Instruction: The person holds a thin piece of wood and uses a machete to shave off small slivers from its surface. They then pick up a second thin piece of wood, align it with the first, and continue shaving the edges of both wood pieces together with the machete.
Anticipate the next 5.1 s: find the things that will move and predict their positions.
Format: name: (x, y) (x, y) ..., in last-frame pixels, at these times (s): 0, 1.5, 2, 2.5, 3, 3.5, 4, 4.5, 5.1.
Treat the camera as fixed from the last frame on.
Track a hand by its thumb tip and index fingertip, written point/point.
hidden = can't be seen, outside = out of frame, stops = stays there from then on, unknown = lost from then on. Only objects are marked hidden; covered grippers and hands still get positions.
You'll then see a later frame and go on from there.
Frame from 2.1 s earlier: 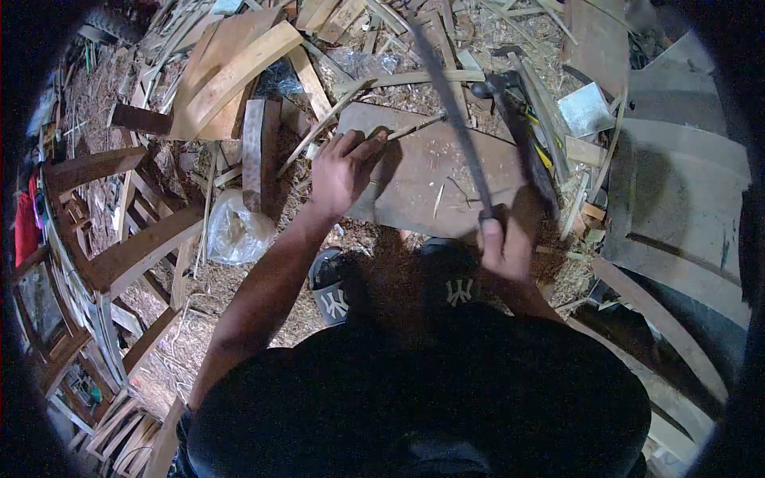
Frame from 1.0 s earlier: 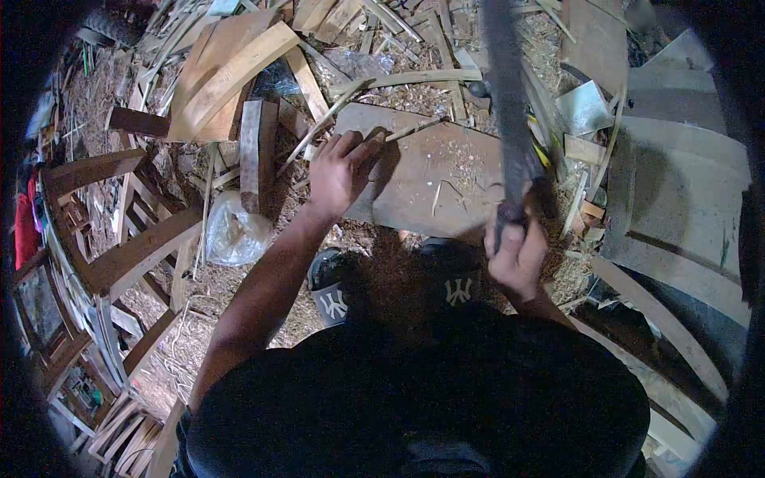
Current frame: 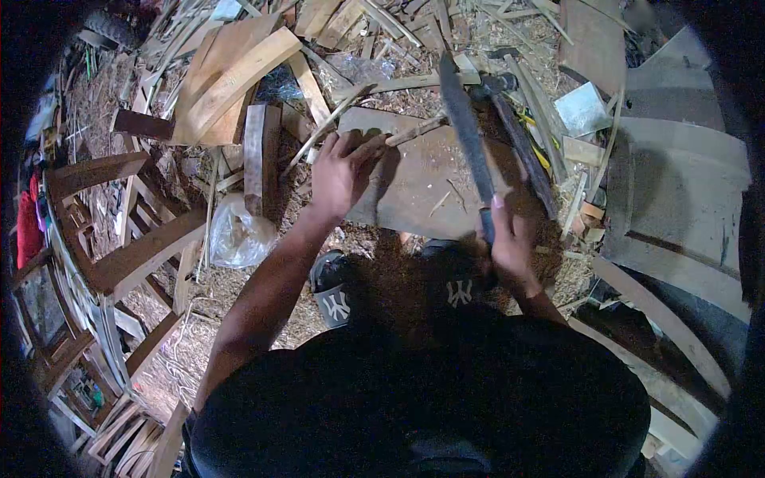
machete with dark handle: (475, 155) (442, 158) (445, 158) (447, 160) (475, 134) (509, 115) (472, 148) (460, 158) (450, 158)
right hand: (494, 193)/(480, 225) (474, 205)/(464, 170) (474, 206)/(463, 172) (474, 208)/(464, 177) (489, 202)/(487, 166) (508, 213)/(509, 172) (496, 194)/(487, 161) (484, 193)/(474, 167) (477, 201)/(468, 167)

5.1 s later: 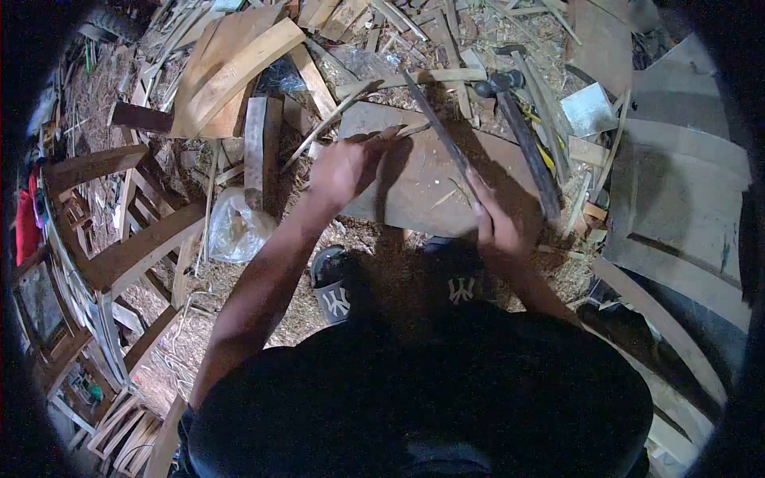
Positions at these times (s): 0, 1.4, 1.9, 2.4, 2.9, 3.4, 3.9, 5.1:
machete with dark handle: (455, 155) (484, 156) (465, 165) (447, 147) (444, 151) (457, 114) (467, 120) (463, 146)
thin wooden stick: (402, 133) (404, 132) (402, 132) (404, 153) stops
left hand: (375, 153)/(393, 132) (372, 158)/(389, 136) (379, 150)/(392, 135) (371, 176)/(363, 165) (395, 165)/(378, 166) (389, 169)/(390, 161) (385, 170)/(385, 155) (379, 175)/(367, 169)
right hand: (482, 200)/(473, 165) (509, 186)/(491, 163) (489, 196)/(478, 167) (476, 193)/(477, 197) (468, 194)/(470, 199) (481, 191)/(484, 194) (485, 189)/(485, 197) (472, 201)/(475, 197)

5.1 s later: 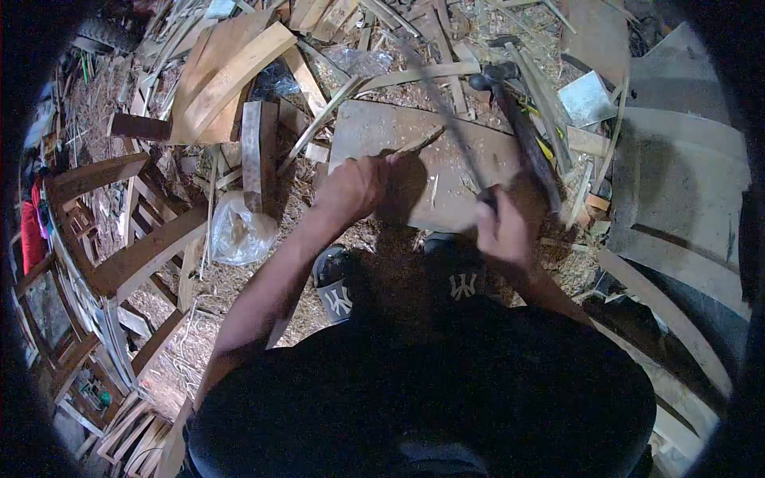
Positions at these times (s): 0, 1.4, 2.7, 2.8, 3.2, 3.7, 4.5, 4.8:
machete with dark handle: (458, 140) (457, 149) (293, 128) (271, 146) (256, 145) (208, 140) (255, 150) (195, 129)
thin wooden stick: (404, 151) (391, 134) (250, 178) (246, 189) (250, 190) (248, 188) (255, 184) (255, 185)
left hand: (377, 172)/(364, 167) (378, 147)/(361, 145) (249, 202)/(260, 205) (245, 204)/(259, 211) (248, 206)/(266, 225) (246, 206)/(262, 224) (255, 208)/(267, 218) (258, 207)/(264, 214)
right hand: (469, 195)/(472, 191) (476, 208)/(483, 211) (348, 158)/(369, 147) (319, 170)/(342, 160) (292, 163)/(316, 151) (251, 176)/(265, 155) (287, 168)/(306, 148) (239, 181)/(252, 150)

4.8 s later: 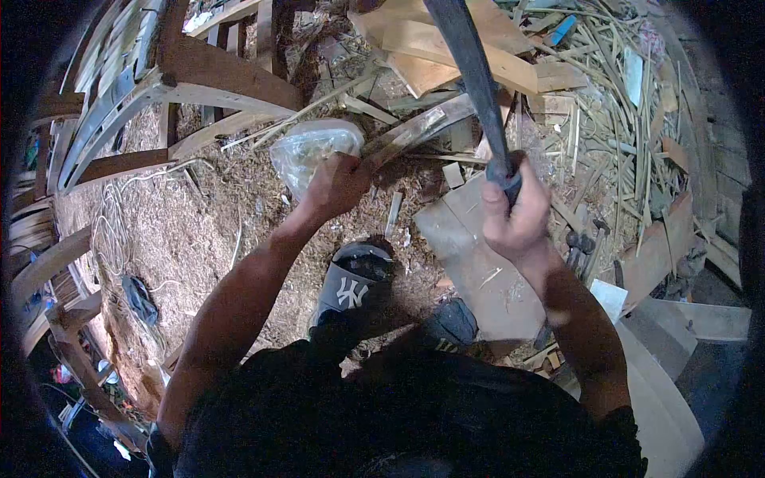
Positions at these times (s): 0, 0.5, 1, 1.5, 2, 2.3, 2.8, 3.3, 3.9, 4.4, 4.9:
machete with dark handle: (480, 86) (484, 84) (471, 88) (439, 129) (433, 128) (462, 75) (444, 94) (437, 129) (433, 123) stops
left hand: (377, 164)/(367, 171) (366, 159)/(367, 162) (372, 162)/(370, 160) (381, 161)/(361, 179) (363, 172)/(365, 163) (384, 160)/(362, 176) (366, 166)/(375, 154) (378, 160)/(369, 173) (375, 171)/(382, 152) (373, 173)/(374, 153) (370, 170)/(386, 145)
right hand: (473, 178)/(491, 163) (474, 168)/(490, 162) (470, 170)/(489, 163) (454, 170)/(466, 172) (446, 166)/(463, 176) (461, 152)/(475, 134) (461, 156)/(474, 152) (450, 161)/(466, 174) (449, 160)/(468, 162) (449, 162)/(465, 165) (444, 165)/(463, 165)

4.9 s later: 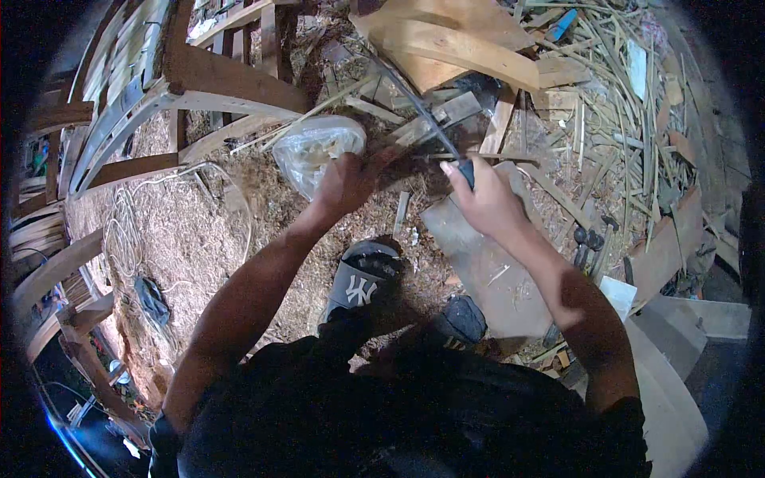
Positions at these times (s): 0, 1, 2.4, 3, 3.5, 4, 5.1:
machete with dark handle: (434, 125) (479, 67) (432, 117) (451, 82) (436, 93) (437, 117) (442, 120)
left hand: (376, 170)/(391, 145) (387, 177)/(390, 147) (360, 175)/(370, 155) (357, 186)/(357, 157) (366, 182)/(368, 155) (361, 183)/(365, 162) (367, 179)/(367, 156)
right hand: (448, 163)/(468, 162) (484, 132)/(483, 141) (455, 160)/(471, 175) (457, 157)/(475, 145) (456, 151)/(467, 160) (455, 148)/(470, 172) (454, 147)/(466, 172)

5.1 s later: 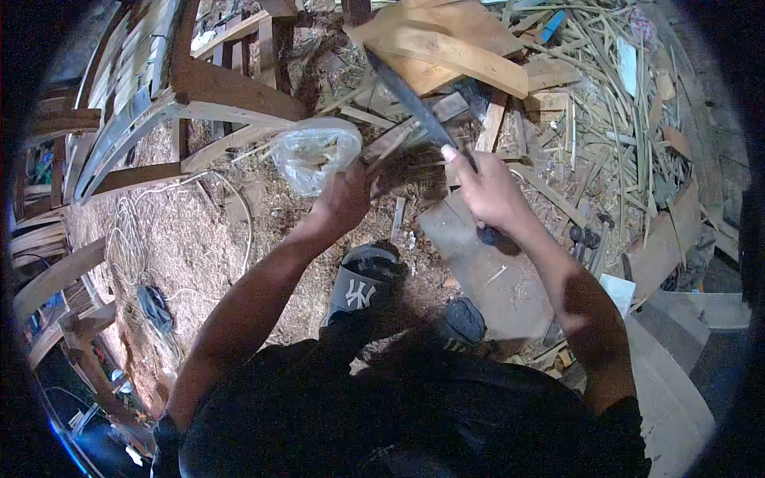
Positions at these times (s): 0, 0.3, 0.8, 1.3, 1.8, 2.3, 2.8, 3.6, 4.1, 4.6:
machete with dark handle: (433, 125) (449, 88) (464, 82) (449, 87) (429, 116) (429, 132) (427, 141) (437, 138) (431, 142) (435, 135)
left hand: (364, 185)/(364, 163) (362, 188)/(362, 168) (363, 188)/(361, 171) (362, 191)/(361, 174) (362, 186)/(371, 159) (365, 186)/(374, 160) (363, 187)/(368, 164) (359, 181)/(363, 164) (362, 186)/(378, 159) (360, 188)/(357, 179)
right hand: (445, 150)/(458, 174) (456, 164)/(463, 158) (459, 150)/(466, 152) (462, 131)/(470, 158) (449, 147)/(463, 175) (445, 161)/(464, 185) (438, 169)/(457, 179) (447, 151)/(474, 184) (441, 166)/(458, 171) (453, 157)/(475, 181)

